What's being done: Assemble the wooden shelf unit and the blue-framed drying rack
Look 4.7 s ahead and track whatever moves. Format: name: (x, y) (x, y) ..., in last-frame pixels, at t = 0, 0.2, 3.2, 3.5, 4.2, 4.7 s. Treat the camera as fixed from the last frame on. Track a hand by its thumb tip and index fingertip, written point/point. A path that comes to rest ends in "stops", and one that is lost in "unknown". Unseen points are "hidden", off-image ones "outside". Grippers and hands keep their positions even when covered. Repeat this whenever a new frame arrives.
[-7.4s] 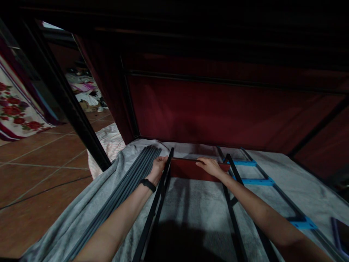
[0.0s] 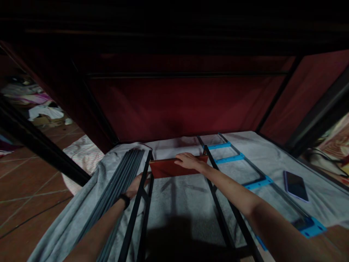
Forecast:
wooden shelf unit with black metal frame: (178, 168) (176, 168) (186, 167) (186, 167) (184, 167) (183, 167)
right hand: (176, 163)/(176, 162) (176, 163)/(175, 160) (206, 166)/(204, 168) stops

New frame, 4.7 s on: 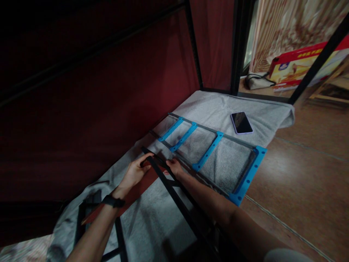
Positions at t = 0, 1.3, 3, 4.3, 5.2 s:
wooden shelf unit with black metal frame: (137, 189) (138, 190) (134, 194) (122, 207) (133, 191)
left hand: (151, 165)/(153, 155) (151, 166)/(154, 156) (155, 168)/(160, 157) outside (142, 171)/(141, 164)
right hand: (166, 160)/(167, 162) (168, 162)/(168, 163) (174, 162)/(174, 165) (178, 179)/(183, 173) (172, 157)/(174, 157)

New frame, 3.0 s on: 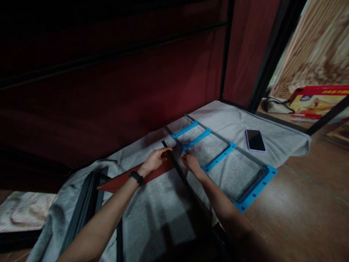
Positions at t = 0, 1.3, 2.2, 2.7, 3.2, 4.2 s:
wooden shelf unit with black metal frame: (143, 177) (133, 183) (142, 174) (138, 174) stops
left hand: (166, 159)/(173, 150) (76, 257)/(77, 259) (158, 157)/(158, 151) (166, 156)/(168, 153) (166, 156)/(167, 154) (166, 157)/(168, 156)
right hand: (183, 159)/(182, 162) (195, 171)/(197, 168) (191, 151)/(190, 153) (174, 146)/(176, 147) (173, 149)/(173, 150) (173, 149)/(173, 153)

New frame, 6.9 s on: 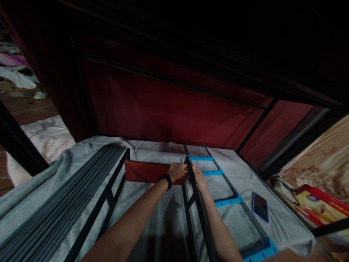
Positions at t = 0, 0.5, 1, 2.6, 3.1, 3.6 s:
left hand: (187, 171)/(188, 171) (187, 171)/(187, 171) (187, 172)/(187, 172) (124, 162)/(126, 168) (120, 166)/(124, 167) (123, 164)/(125, 166)

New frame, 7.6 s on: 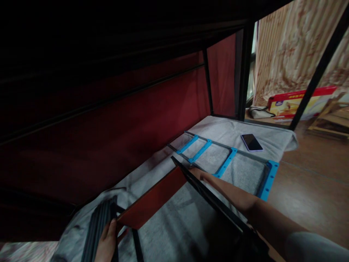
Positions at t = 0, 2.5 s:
wooden shelf unit with black metal frame: (154, 199) (161, 196)

